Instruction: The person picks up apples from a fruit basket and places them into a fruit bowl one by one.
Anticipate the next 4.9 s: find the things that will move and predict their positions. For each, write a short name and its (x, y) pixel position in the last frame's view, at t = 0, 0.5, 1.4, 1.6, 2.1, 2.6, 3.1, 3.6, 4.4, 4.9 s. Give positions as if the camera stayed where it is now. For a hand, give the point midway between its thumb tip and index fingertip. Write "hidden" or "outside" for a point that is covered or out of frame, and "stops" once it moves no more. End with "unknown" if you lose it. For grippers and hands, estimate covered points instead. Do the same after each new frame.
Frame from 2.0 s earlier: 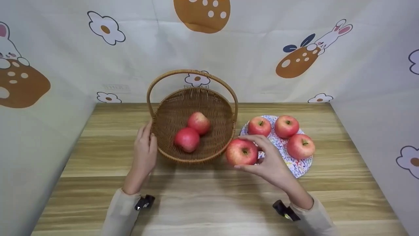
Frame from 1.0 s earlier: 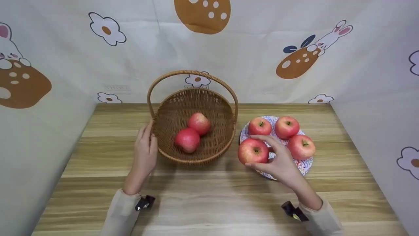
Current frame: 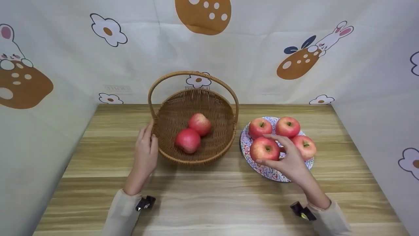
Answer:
red apple: (264, 151) (270, 149) (275, 146) stops
right hand: (259, 151) (263, 149) (270, 145) (270, 144) (269, 145) (267, 148) (266, 148) (269, 147) (272, 143) (271, 141)

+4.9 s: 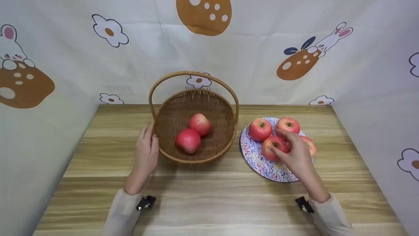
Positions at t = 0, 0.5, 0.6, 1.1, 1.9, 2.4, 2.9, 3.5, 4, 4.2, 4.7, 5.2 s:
right hand: (271, 141) (267, 139) (266, 139) (258, 138) (240, 136) (227, 136) (216, 137) (207, 138) (200, 139) (198, 140) (193, 142) (187, 142)

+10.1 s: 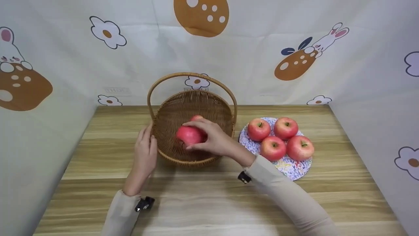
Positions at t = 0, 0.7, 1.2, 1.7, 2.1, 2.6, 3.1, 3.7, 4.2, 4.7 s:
red apple: (191, 136) (193, 134) (195, 133) (199, 135) (202, 139) (207, 143) (215, 146) (224, 145) (232, 145) (240, 146)
right hand: (182, 139) (187, 137) (189, 136) (193, 138) (197, 142) (203, 146) (211, 148) (222, 148) (230, 147) (238, 148)

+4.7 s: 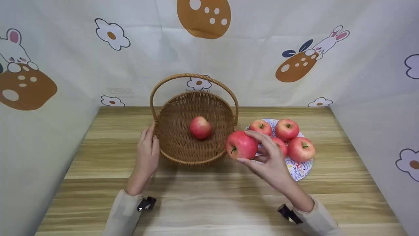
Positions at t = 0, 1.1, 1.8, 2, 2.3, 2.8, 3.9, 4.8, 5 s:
red apple: (242, 146) (262, 151) (273, 157) (276, 159) (281, 163) (287, 167) (294, 168) stops
right hand: (239, 148) (260, 153) (272, 159) (275, 160) (280, 163) (288, 167) (298, 168) stops

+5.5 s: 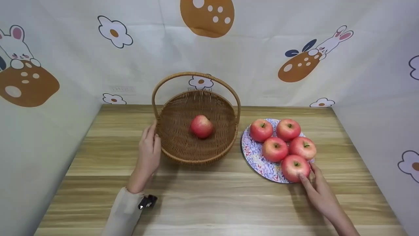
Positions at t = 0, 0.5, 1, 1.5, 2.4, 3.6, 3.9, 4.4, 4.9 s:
right hand: (303, 169) (304, 167) (303, 159) (292, 153) (262, 146) (223, 130) (217, 126) (211, 120) (207, 114)

